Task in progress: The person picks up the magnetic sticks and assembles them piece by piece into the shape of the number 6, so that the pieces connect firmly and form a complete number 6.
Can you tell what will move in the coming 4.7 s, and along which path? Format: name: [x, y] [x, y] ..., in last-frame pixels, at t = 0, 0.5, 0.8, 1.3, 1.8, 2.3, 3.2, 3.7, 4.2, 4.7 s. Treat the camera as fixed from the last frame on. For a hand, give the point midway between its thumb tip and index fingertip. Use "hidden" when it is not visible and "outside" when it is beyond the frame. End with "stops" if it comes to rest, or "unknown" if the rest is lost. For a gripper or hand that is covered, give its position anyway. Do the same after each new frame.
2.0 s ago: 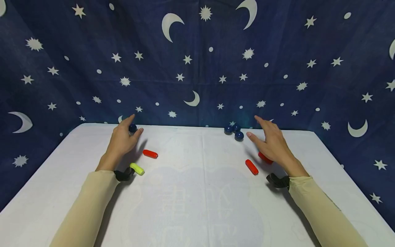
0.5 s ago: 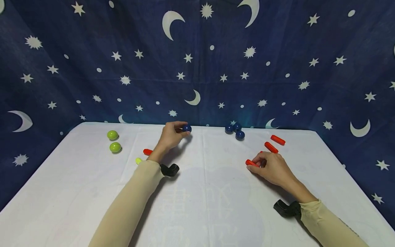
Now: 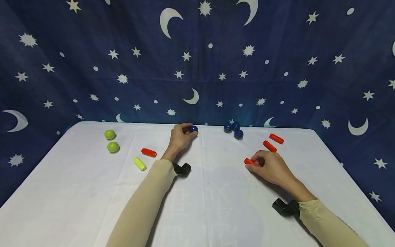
dark blue magnetic ball: [228, 128] hidden hidden hidden hidden [219, 128] [214, 129] stops
red magnetic stick: [251, 163] [228, 132] [209, 128] [202, 129] stops
left hand: [196, 129] [195, 128] [195, 128] [195, 129] [195, 128] [195, 128] [194, 127] [187, 120] [155, 140] [153, 150]
right hand: [251, 166] [227, 135] [208, 131] [202, 131] [223, 126] [219, 129] [213, 128] stops

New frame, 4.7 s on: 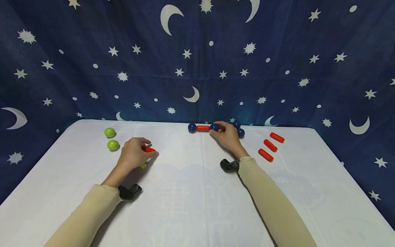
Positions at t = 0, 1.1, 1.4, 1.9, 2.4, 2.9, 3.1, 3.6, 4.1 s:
red magnetic stick: [149, 150] [193, 136] stops
left hand: [153, 149] [195, 134] [195, 134] [195, 135] [195, 135] [180, 128] [155, 123] [118, 138] [117, 145]

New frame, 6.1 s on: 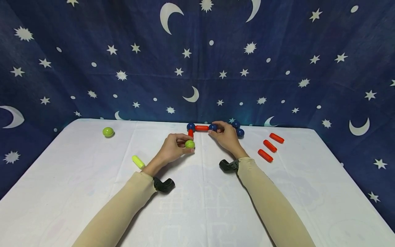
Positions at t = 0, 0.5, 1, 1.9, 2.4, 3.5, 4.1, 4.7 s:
yellow-green magnetic stick: [139, 162] [139, 162] [139, 162] [139, 162] [138, 162] [189, 156] [188, 151] [189, 152]
left hand: [195, 146] [193, 145] [192, 143] [143, 155] [144, 161] [192, 155] [191, 151] [189, 148]

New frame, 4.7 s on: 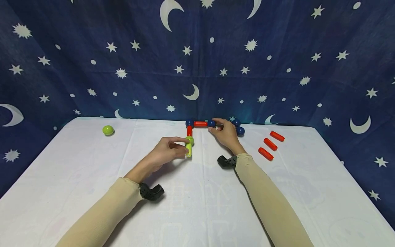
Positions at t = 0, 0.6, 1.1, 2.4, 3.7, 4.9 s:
lime green magnetic ball: [108, 130] [108, 130] [108, 130] [186, 159] [188, 163] [188, 163]
left hand: [189, 147] [128, 118] [108, 125] [189, 162] [191, 152] [193, 139]

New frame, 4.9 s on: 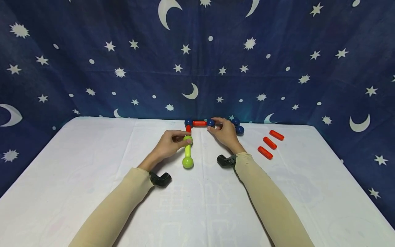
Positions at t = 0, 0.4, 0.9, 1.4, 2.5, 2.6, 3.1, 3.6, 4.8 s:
red magnetic stick: [265, 152] [265, 152] [265, 152] hidden [248, 147] [238, 145] [203, 137] [200, 138] [200, 139]
right hand: [211, 123] [211, 123] [214, 121] [238, 130] [246, 147] [235, 146] [200, 139] [200, 140] [271, 141]

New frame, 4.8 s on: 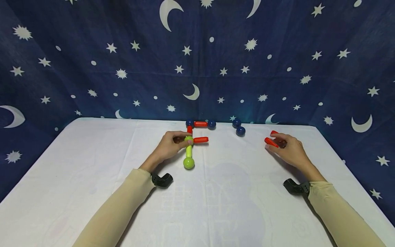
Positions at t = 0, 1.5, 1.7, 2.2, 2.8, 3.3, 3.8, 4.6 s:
dark blue magnetic ball: [241, 131] [241, 131] [241, 131] [239, 131] [237, 131] [213, 139] stops
red magnetic stick: [272, 143] [202, 162] stops
right hand: [272, 141] [199, 164] [200, 164] [227, 132] [236, 131] [212, 140] [213, 141] [274, 137]

